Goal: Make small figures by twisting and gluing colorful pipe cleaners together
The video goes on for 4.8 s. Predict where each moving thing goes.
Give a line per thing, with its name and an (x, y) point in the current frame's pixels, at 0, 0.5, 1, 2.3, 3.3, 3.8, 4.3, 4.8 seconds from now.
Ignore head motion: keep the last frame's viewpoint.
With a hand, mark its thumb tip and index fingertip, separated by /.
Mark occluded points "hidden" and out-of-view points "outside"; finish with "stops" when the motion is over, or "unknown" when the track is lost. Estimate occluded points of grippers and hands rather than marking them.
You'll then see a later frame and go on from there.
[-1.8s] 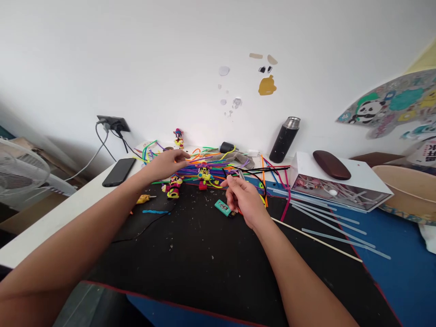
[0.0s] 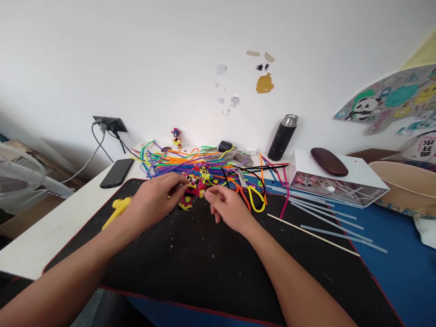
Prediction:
magenta and yellow pipe cleaner figure: (191, 191) (203, 204) (213, 212) (214, 190) (213, 181) (209, 180) (203, 182) (199, 205)
left hand: (186, 186)/(187, 187) (188, 177)/(191, 180) (196, 189)/(178, 202) (200, 183)/(210, 164) (211, 183)/(211, 170) (210, 185)/(209, 170) (205, 179)/(205, 171) (202, 202)/(202, 194)
right hand: (205, 192)/(205, 196) (209, 190)/(213, 197) (218, 182)/(220, 188) (218, 181)/(221, 192) (226, 173)/(225, 188) (223, 176)/(222, 187) (230, 171)/(222, 182) (229, 171)/(220, 182)

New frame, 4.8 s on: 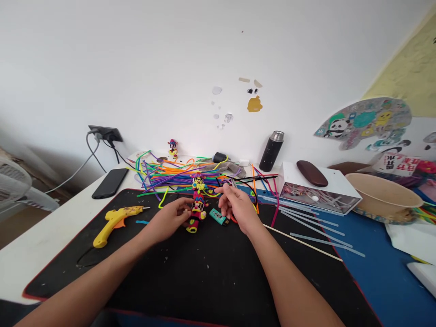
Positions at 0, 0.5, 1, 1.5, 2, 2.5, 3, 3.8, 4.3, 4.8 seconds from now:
purple pipe cleaner: hidden hidden hidden (166, 147) (218, 184) (216, 189) (210, 202) (208, 192) (204, 185) (203, 183)
left hand: (199, 212)/(198, 204) (180, 177)/(181, 175) (176, 175)/(176, 176) (175, 159)/(173, 159) (219, 186)/(215, 185) (213, 187)/(210, 189) (210, 183)/(205, 189) (213, 190)/(207, 193) (210, 184)/(202, 188) (209, 184)/(202, 188)
right hand: (224, 182)/(216, 193) (225, 182)/(220, 192) (220, 186)/(216, 195) (217, 189)/(213, 197) (222, 184)/(220, 191) (222, 185)/(220, 194) (214, 192)/(213, 204) (204, 200)/(208, 212) (203, 202)/(211, 210) (210, 199)/(210, 209)

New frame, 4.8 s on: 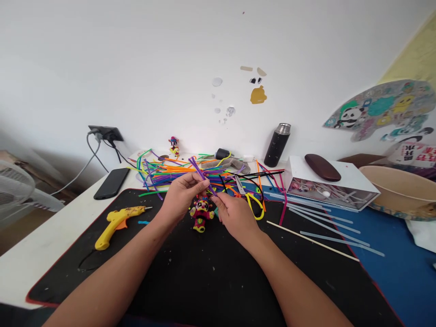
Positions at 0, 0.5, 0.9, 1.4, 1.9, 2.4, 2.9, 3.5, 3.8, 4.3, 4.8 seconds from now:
purple pipe cleaner: (205, 181) (199, 187) (198, 187) (199, 182) (200, 186) (205, 185) (214, 193) (213, 197) (211, 205) (219, 193) (216, 193)
left hand: (212, 182)/(204, 186) (189, 168)/(186, 171) (185, 165)/(181, 171) (186, 166)/(192, 175) (199, 185)/(200, 191) (202, 178)/(202, 183) (216, 196)/(209, 205) (218, 203)/(210, 217) (217, 214)/(209, 225) (218, 199)/(213, 215) (219, 203)/(210, 216)
right hand: (214, 197)/(214, 208) (208, 202)/(211, 219) (209, 203)/(209, 218) (207, 199)/(209, 216) (204, 204)/(206, 222) (211, 194)/(211, 198) (216, 189)/(219, 200) (213, 193)/(217, 201) (207, 200)/(211, 201) (217, 189)/(222, 196) (216, 190)/(217, 196)

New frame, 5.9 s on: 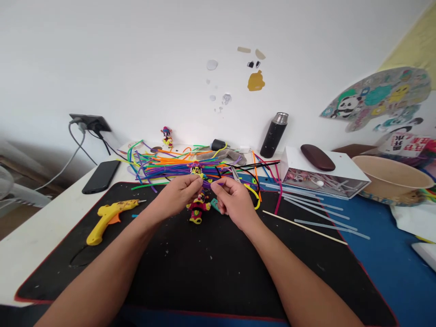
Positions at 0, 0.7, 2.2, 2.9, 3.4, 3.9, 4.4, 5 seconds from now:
left hand: (207, 180)/(194, 194) (207, 177)/(199, 193) (203, 179)/(204, 185) (207, 177)/(206, 184) (207, 173)/(205, 181) (200, 173)/(202, 178) (210, 184)/(209, 187) (211, 182)/(207, 189)
right hand: (211, 183)/(213, 189) (209, 186)/(209, 201) (211, 186)/(212, 204) (207, 185)/(211, 203) (203, 193)/(204, 199) (211, 183)/(210, 201) (211, 183)/(210, 202) (206, 190)/(207, 196)

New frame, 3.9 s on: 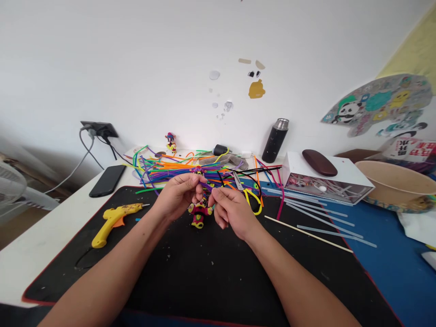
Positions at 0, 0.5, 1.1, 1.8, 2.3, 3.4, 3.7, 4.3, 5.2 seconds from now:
left hand: (202, 178)/(204, 182) (211, 188)/(211, 191) (213, 187)/(208, 193) (212, 189)/(212, 191) (211, 187)/(203, 195) (202, 186)/(202, 192) (201, 183)/(202, 188) (210, 186)/(213, 187) (212, 183)/(209, 188)
right hand: (212, 188)/(211, 206) (212, 187)/(211, 206) (208, 194)/(209, 201) (212, 189)/(212, 205) (206, 198)/(208, 197) (208, 190)/(213, 206) (215, 185)/(212, 201) (220, 181)/(214, 186) (217, 183)/(217, 190)

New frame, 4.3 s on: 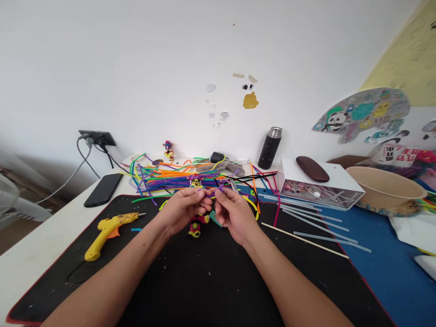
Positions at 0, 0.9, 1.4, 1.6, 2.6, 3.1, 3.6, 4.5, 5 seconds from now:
left hand: (207, 194)/(210, 194) (208, 191)/(206, 195) (206, 192)/(203, 195) (207, 193)/(205, 196) (210, 199)/(204, 206) (213, 203)/(207, 210) (212, 199)/(208, 206) (204, 207)/(210, 208) (208, 199)/(202, 207)
right hand: (216, 189)/(211, 194) (213, 190)/(214, 197) (214, 191)/(211, 193) (214, 190)/(213, 196) (211, 192)/(211, 195) (212, 192)/(214, 198) (212, 193)/(216, 200) (213, 200)/(221, 206) (207, 197)/(210, 203)

